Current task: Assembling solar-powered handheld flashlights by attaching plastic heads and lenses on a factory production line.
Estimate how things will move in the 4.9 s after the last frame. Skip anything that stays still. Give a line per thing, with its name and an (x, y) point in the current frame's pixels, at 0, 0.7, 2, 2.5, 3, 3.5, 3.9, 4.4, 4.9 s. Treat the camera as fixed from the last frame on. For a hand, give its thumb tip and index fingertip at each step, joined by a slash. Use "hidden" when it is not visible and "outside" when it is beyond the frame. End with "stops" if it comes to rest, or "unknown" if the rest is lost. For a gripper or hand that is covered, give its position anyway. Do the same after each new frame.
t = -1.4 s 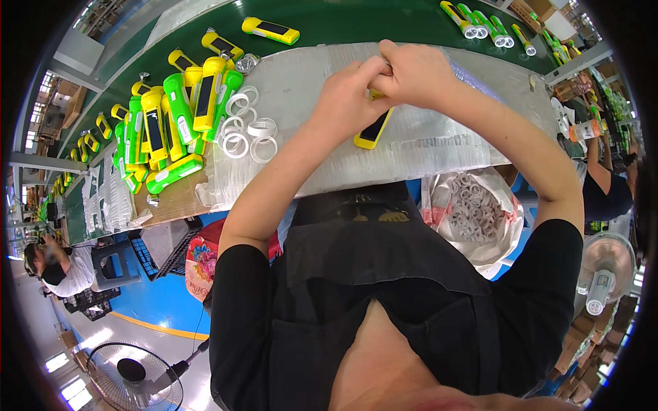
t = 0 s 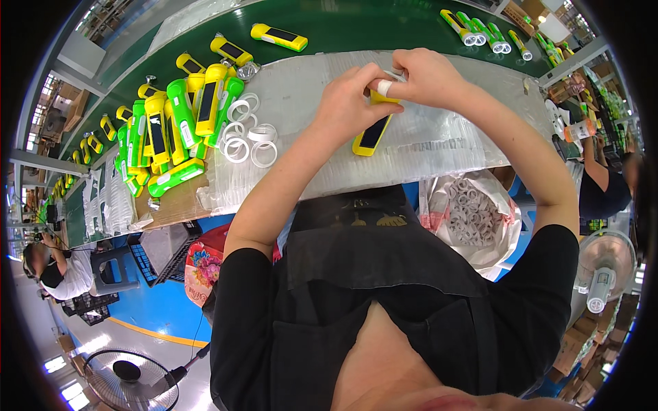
yellow and green solar flashlight: (375, 122) (374, 85) (460, 23) stops
yellow and green solar flashlight: (279, 37) (279, 37) (378, 133) (366, 168) (412, 148) (400, 152) (360, 162) (352, 104) (349, 109)
white plastic ring: (236, 150) (236, 150) (236, 150) (236, 150) (236, 150) (236, 150) (236, 150) (239, 141) (335, 76)
clear plastic lens: hidden hidden hidden hidden hidden (388, 116) (372, 96) (351, 74) hidden
left hand: (398, 109)/(384, 83) (379, 106)/(369, 72) (348, 77)/(351, 67) (350, 118)/(352, 94) (376, 107)/(371, 83) (378, 117)/(387, 95) (346, 129)/(357, 113) (284, 150)/(270, 126) (339, 103)/(338, 79)
right hand: (389, 91)/(399, 70) (380, 65)/(377, 55) (367, 100)/(356, 104) (346, 139)/(332, 134) (419, 106)/(400, 102) (394, 116)/(377, 111) (348, 121)/(331, 121) (348, 76)/(337, 66) (335, 96)/(332, 75)

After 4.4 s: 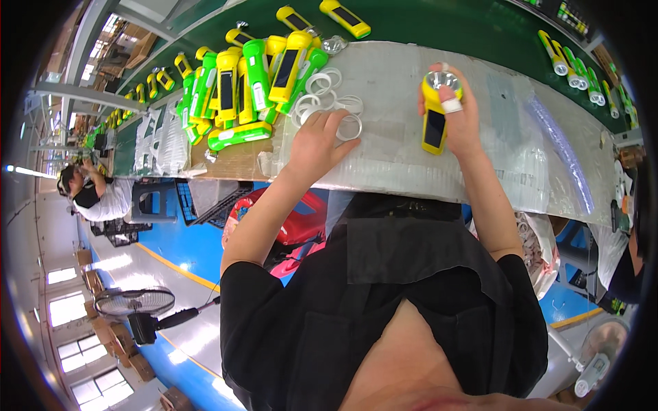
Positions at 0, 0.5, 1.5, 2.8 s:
yellow and green solar flashlight: (437, 115) (431, 118) (445, 129) (450, 83)
white plastic ring: (311, 119) (428, 82) (463, 103) hidden
left hand: (356, 138)/(346, 112) (425, 110)/(429, 85) (463, 130)/(455, 99) (448, 37)/(449, 29)
right hand: (439, 84)/(428, 69) (421, 100)/(421, 75) (461, 121)/(470, 98) (475, 113)/(481, 106)

